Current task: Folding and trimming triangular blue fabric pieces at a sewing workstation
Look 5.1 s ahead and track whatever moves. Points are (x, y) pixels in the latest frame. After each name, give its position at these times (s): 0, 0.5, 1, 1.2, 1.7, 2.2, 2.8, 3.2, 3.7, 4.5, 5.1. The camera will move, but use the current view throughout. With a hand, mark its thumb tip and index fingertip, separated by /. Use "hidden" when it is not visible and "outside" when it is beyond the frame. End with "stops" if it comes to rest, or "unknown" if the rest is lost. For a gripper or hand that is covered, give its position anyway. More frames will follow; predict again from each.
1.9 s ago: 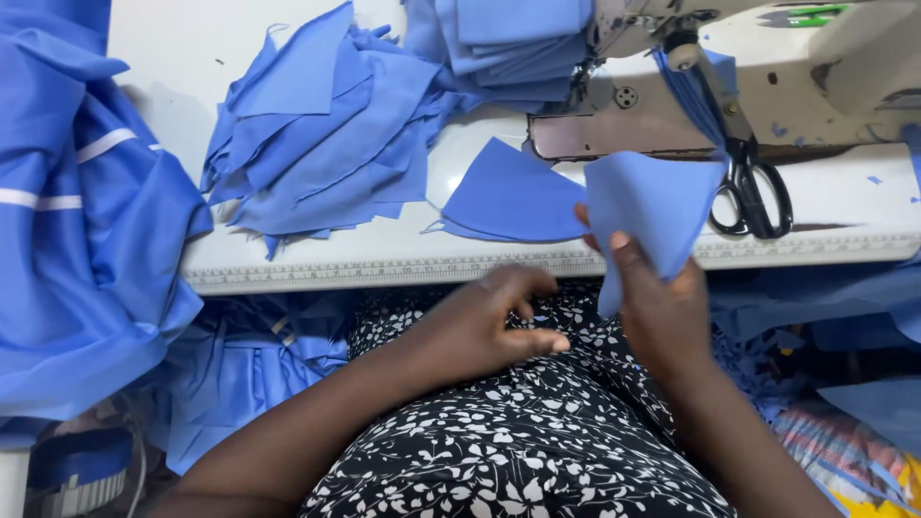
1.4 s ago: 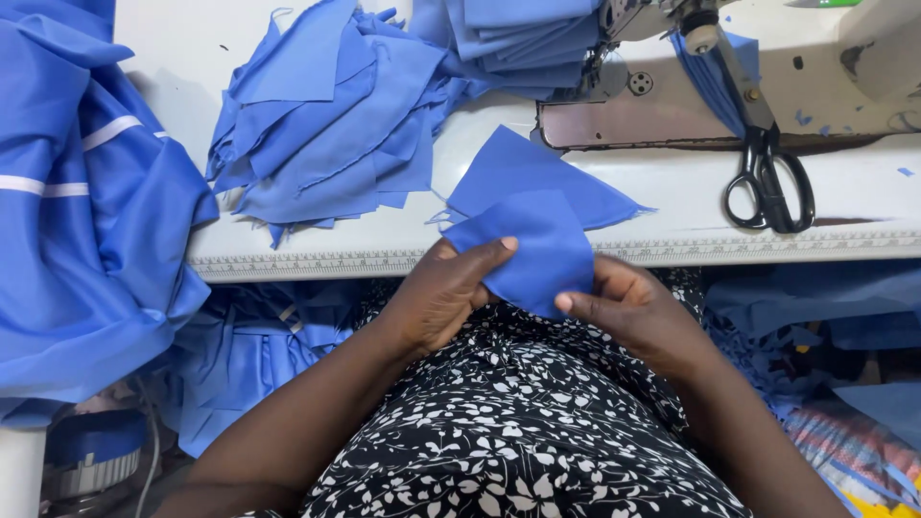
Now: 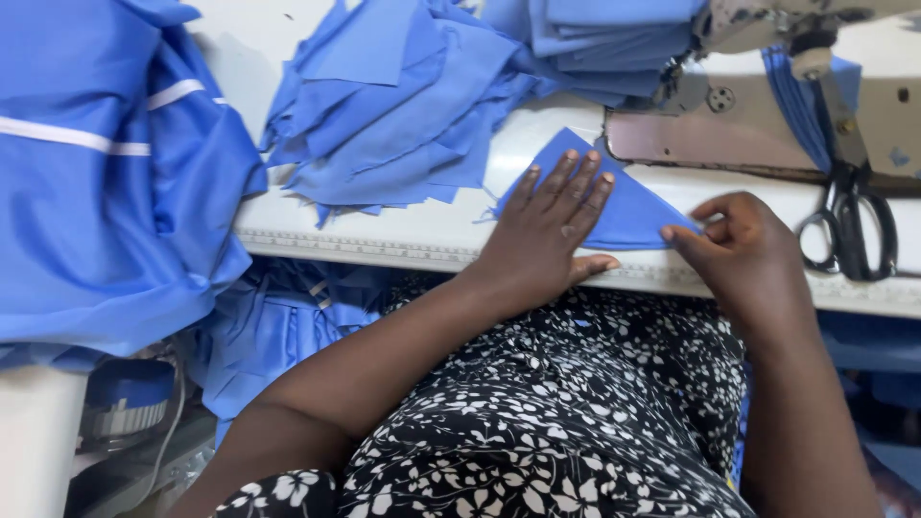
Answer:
triangular blue fabric piece: (593, 201) (557, 201) (557, 201) (557, 201) hidden hidden hidden hidden hidden hidden hidden
triangular blue fabric piece: (363, 43) (381, 30) outside (579, 232) (605, 216) (607, 200) (598, 201) (565, 209) stops
triangular blue fabric piece: hidden hidden hidden (361, 62) (361, 62) (361, 62) (361, 62) (361, 62) (382, 50) (600, 307) (569, 287)
left hand: (614, 264)/(608, 179) (372, 83)/(365, 46) outside (547, 288)/(564, 285) (562, 161)/(550, 161) (564, 147)/(545, 153) (632, 260)/(634, 183) (566, 223)/(566, 173) (334, 52)/(335, 61) (542, 302)/(591, 229) (535, 299)/(535, 255)
right hand: (668, 231)/(692, 222) (721, 215)/(719, 216) (733, 217)/(735, 209) (624, 307)/(672, 212) (671, 240)/(678, 241) (657, 222)/(680, 226) (655, 227)/(676, 225) (711, 207)/(726, 209) (706, 210)/(719, 213) (615, 304)/(588, 289) (634, 301)/(624, 290)

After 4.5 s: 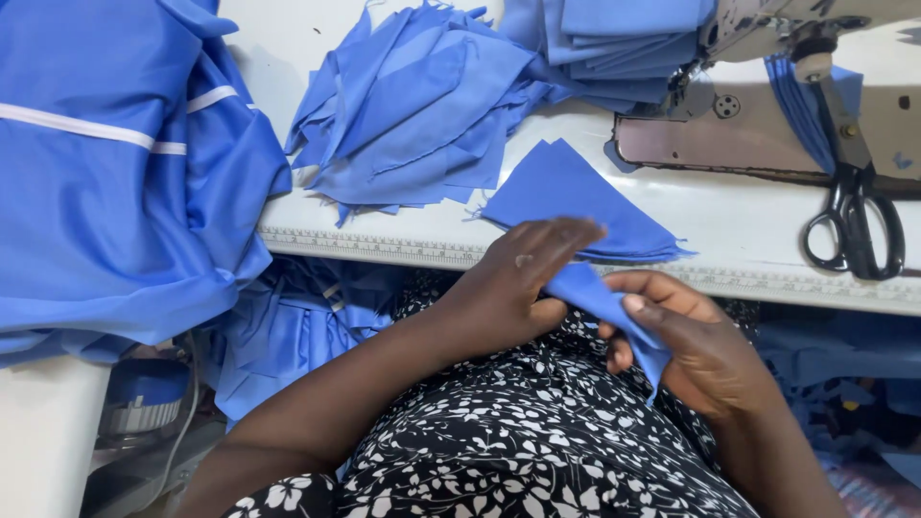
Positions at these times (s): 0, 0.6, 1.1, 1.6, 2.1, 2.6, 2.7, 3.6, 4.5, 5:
black-handled tailor scissors: (850, 165) (850, 165) (850, 165) (850, 165) (850, 165) (890, 197) (898, 219) (801, 362) (785, 334) (800, 326)
triangular blue fabric piece: (612, 309) (580, 289) (586, 201) (583, 205) (587, 211) hidden hidden hidden hidden hidden
loose pile of blue fabric pieces: (410, 108) (410, 108) (410, 108) (410, 108) (410, 108) (410, 108) (410, 108) (410, 108) (441, 64) (444, 82)
blue garment with white stripe: (122, 173) (122, 173) (122, 173) (122, 173) (122, 173) (122, 173) (122, 173) (122, 173) (77, 26) outside
left hand: (555, 302)/(604, 231) (548, 299)/(548, 258) (540, 192)/(536, 172) (541, 195)/(529, 167) (640, 243)/(634, 174) (639, 255)/(627, 171) (641, 262)/(627, 176) (654, 273)/(643, 181) outside outside
right hand: (627, 305)/(601, 291) (646, 303)/(636, 292) (647, 227)/(662, 221) (651, 243)/(666, 225) (682, 256)/(697, 240) (850, 280)/(885, 258) (835, 295)/(875, 296) (801, 449)/(769, 418) (793, 421)/(761, 397) unknown

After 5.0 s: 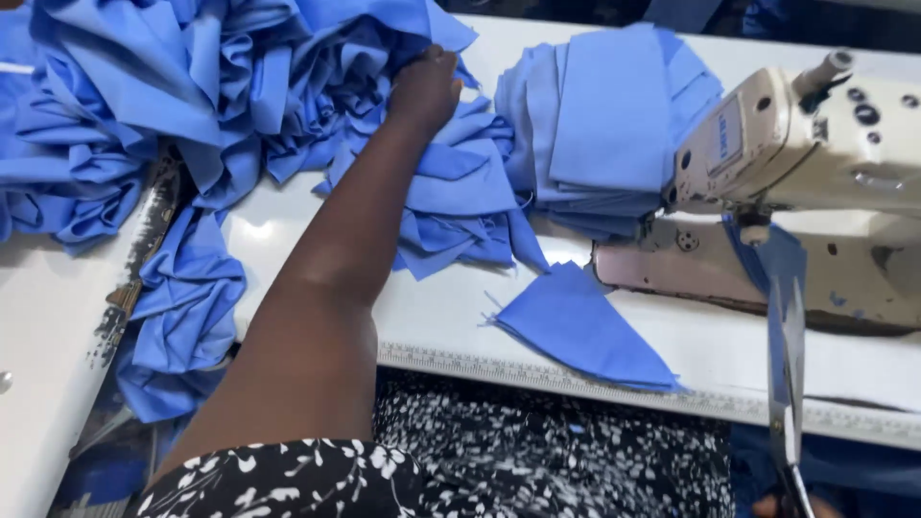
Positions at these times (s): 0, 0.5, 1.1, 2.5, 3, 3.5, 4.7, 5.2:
black-handled tailor scissors: (768, 423) (779, 416) (786, 428) (756, 432) (760, 429) (762, 435) (613, 403) (561, 384)
loose pile of blue fabric pieces: (446, 187) (436, 205) (420, 219) (353, 238) (355, 249) (335, 273) stops
blue garment with white stripe: (216, 101) (163, 118) (74, 199) stops
blue fabric scrap: hidden hidden hidden hidden (394, 208) (418, 149) (426, 187) (464, 242)
left hand: (455, 77)/(451, 64) (428, 92)/(426, 96) (460, 163)/(444, 161) (425, 224)/(407, 187) (351, 186)/(357, 160) (392, 146)/(396, 142) (437, 146)/(423, 156) (436, 219)/(432, 191)

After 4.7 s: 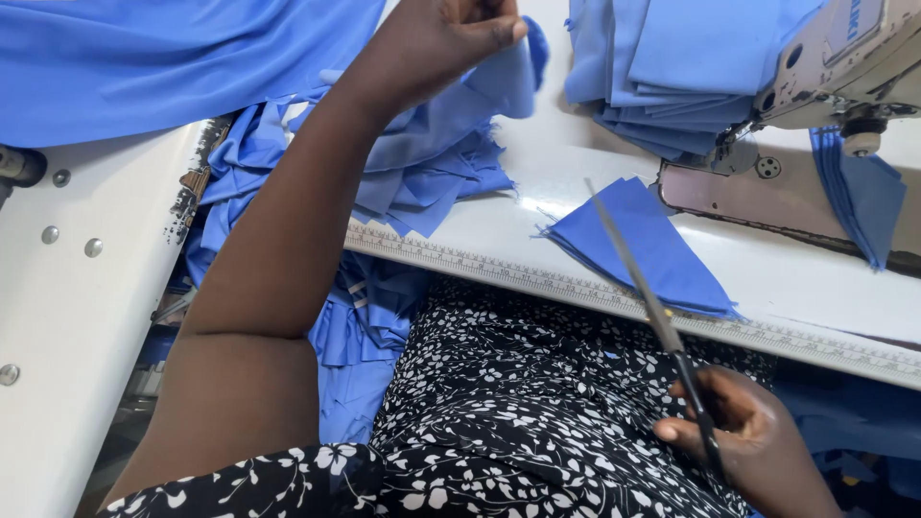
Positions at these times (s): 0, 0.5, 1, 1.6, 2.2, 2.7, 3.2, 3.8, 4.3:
black-handled tailor scissors: (663, 324) (615, 300) (600, 275) (534, 238) (525, 244) (589, 247) (647, 260) (721, 293) (777, 358)
loose pile of blue fabric pieces: (417, 165) (417, 165) (387, 128) (390, 126) (388, 123) (397, 126) (400, 134) (457, 129) (452, 129)
blue fabric scrap: (504, 72) (528, 150) (542, 132) (542, 132) (542, 132) (542, 132) (426, 68) hidden hidden
left hand: (518, 27)/(502, 38) (499, 124)/(499, 93) (439, 74)/(425, 80) (414, 77)/(402, 36) (417, 84)/(408, 44) (500, 116)/(487, 87) (404, 30)/(418, 19) (491, 103)/(464, 62) (655, 269)/(678, 241)
right hand: (657, 425)/(671, 402) (610, 383)/(624, 372) (601, 350)/(607, 354) (547, 291)/(551, 310) (540, 295)/(545, 318) (583, 321)/(587, 323) (635, 338)/(635, 345) (695, 381)/(698, 378) (744, 443)/(751, 439)

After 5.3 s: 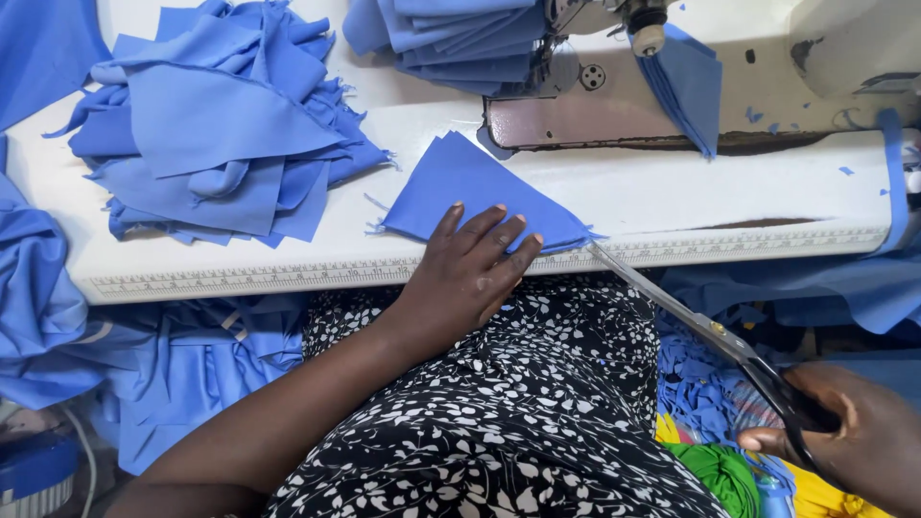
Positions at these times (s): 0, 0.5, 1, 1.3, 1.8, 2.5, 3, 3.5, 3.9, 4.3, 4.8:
black-handled tailor scissors: (734, 348) (676, 291) (670, 298) (673, 293) (635, 266) (598, 252) (600, 260) (568, 237) (566, 234) (556, 227) (678, 314)
stack of blue fabric triangles: (475, 194) (474, 192) (474, 196) (479, 198) (478, 198) (475, 203) (483, 209) (482, 203) (476, 207) (469, 205) (419, 184)
narrow blue fabric strip: hidden hidden hidden hidden hidden hidden hidden hidden (472, 176) (472, 176) (519, 197)
left hand: (517, 280)/(538, 242) (514, 285)/(545, 251) (520, 281)/(548, 248) (494, 279)/(512, 231) (494, 275)/(513, 236) (491, 288)/(509, 244) (489, 290)/(509, 244) (483, 287)/(508, 242) (486, 291)/(506, 244) (485, 290)/(509, 246) (537, 249)/(520, 184)
right hand: (733, 428)/(787, 423) (683, 393)/(732, 346) (694, 356)/(739, 363) (676, 369)/(734, 357) (632, 340)/(694, 330) (591, 331)/(645, 307) (599, 322)/(660, 327) (561, 297)/(601, 309) (558, 305)/(612, 301) (561, 292)/(609, 297) (651, 393)/(660, 409)

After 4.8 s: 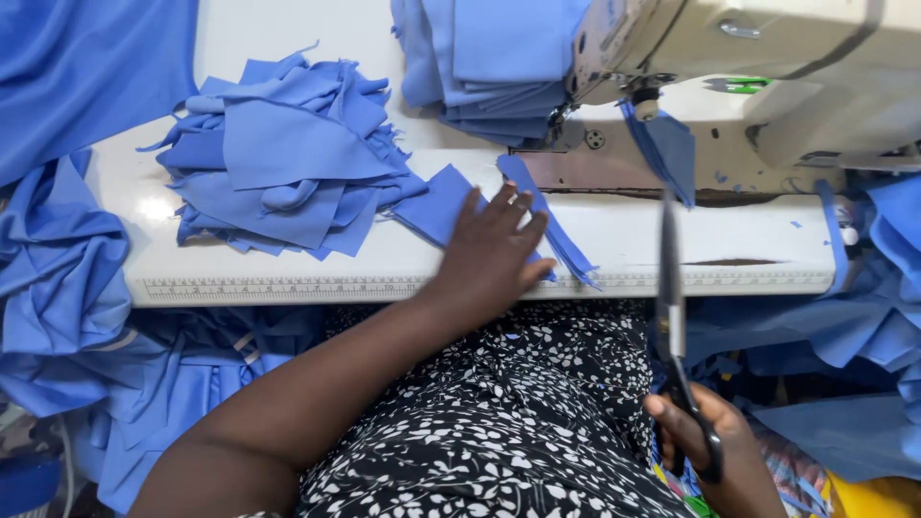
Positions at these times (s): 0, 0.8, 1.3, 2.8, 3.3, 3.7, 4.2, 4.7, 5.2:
black-handled tailor scissors: (671, 331) (696, 347) (670, 347) (558, 255) (539, 243) (539, 248) (738, 355) (770, 202) (795, 187)
stack of blue fabric triangles: (453, 213) (532, 247) (526, 244) (524, 240) (516, 237) (512, 254) (524, 264) (517, 272) (600, 263)
left hand: (553, 269)/(540, 216) (531, 261)/(529, 236) (515, 289)/(527, 264) (505, 302)/(520, 266) (508, 291)/(517, 264) (509, 287)/(518, 263) (523, 281)/(528, 263) (504, 234)/(485, 221) (601, 238)/(597, 189)
right hand: (652, 400)/(659, 417) (675, 418)/(692, 429) (686, 413)/(703, 429) (568, 322)/(600, 335) (549, 314)/(590, 318) (558, 314)/(594, 335) (681, 400)/(668, 431) (748, 264)/(773, 285) (615, 288)/(622, 254)

